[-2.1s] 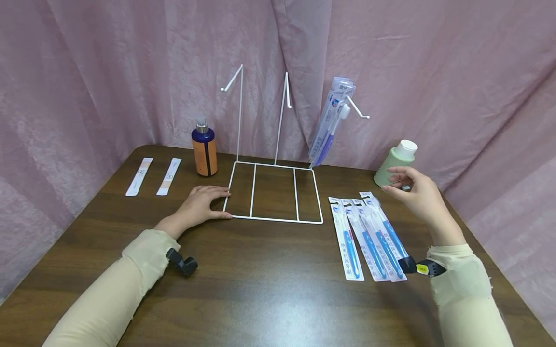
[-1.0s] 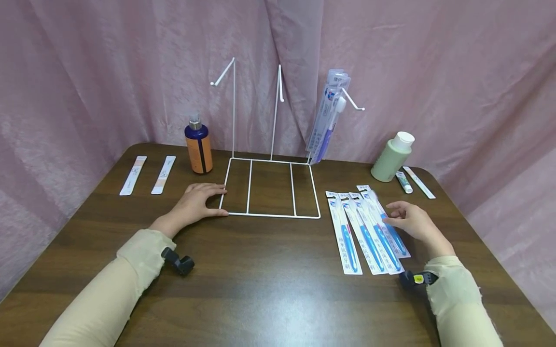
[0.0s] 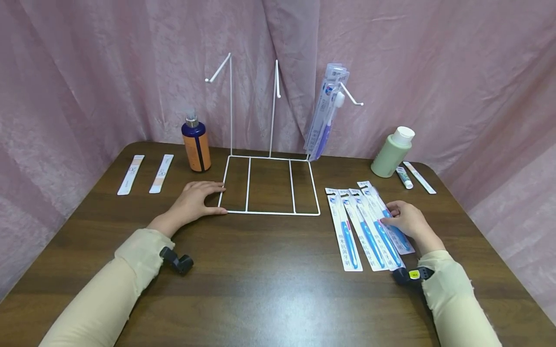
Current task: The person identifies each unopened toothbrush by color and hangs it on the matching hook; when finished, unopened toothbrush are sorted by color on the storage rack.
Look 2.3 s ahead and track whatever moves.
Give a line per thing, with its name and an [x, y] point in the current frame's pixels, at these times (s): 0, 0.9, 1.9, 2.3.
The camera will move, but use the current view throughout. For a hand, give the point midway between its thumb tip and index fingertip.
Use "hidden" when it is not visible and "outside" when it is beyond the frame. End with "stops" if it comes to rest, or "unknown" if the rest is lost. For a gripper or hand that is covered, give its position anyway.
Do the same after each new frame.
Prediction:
blue toothbrush in blister pack: [385, 217] [396, 206] [396, 151] hidden
right hand: [380, 212] [392, 202] [397, 158] unknown

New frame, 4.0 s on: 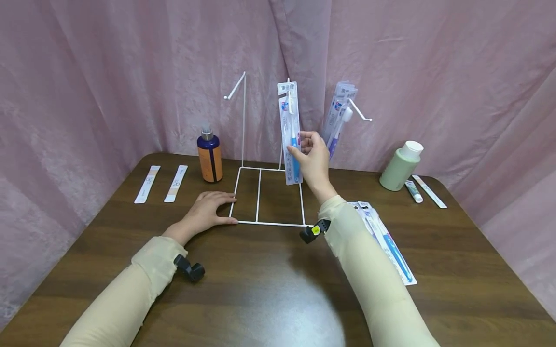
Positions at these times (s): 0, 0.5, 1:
blue toothbrush in blister pack: [290, 134] [289, 126] [281, 116]

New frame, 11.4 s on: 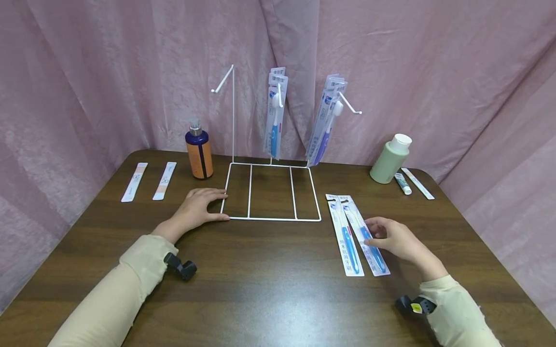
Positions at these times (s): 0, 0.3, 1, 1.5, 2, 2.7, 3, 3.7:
blue toothbrush in blister pack: [364, 235] [364, 235] [364, 232] [365, 232] [369, 229] [388, 180] [388, 158] hidden
right hand: [360, 233] [357, 233] [361, 230] [362, 231] [367, 228] [387, 186] [386, 169] unknown

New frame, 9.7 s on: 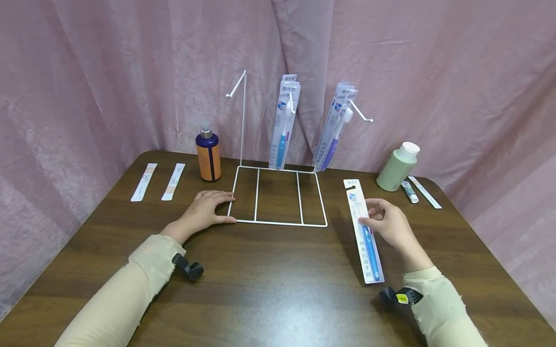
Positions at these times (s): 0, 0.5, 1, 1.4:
blue toothbrush in blister pack: [364, 230] [380, 202] [380, 177] [341, 163]
right hand: [360, 210] [381, 185] [382, 163] [348, 151]

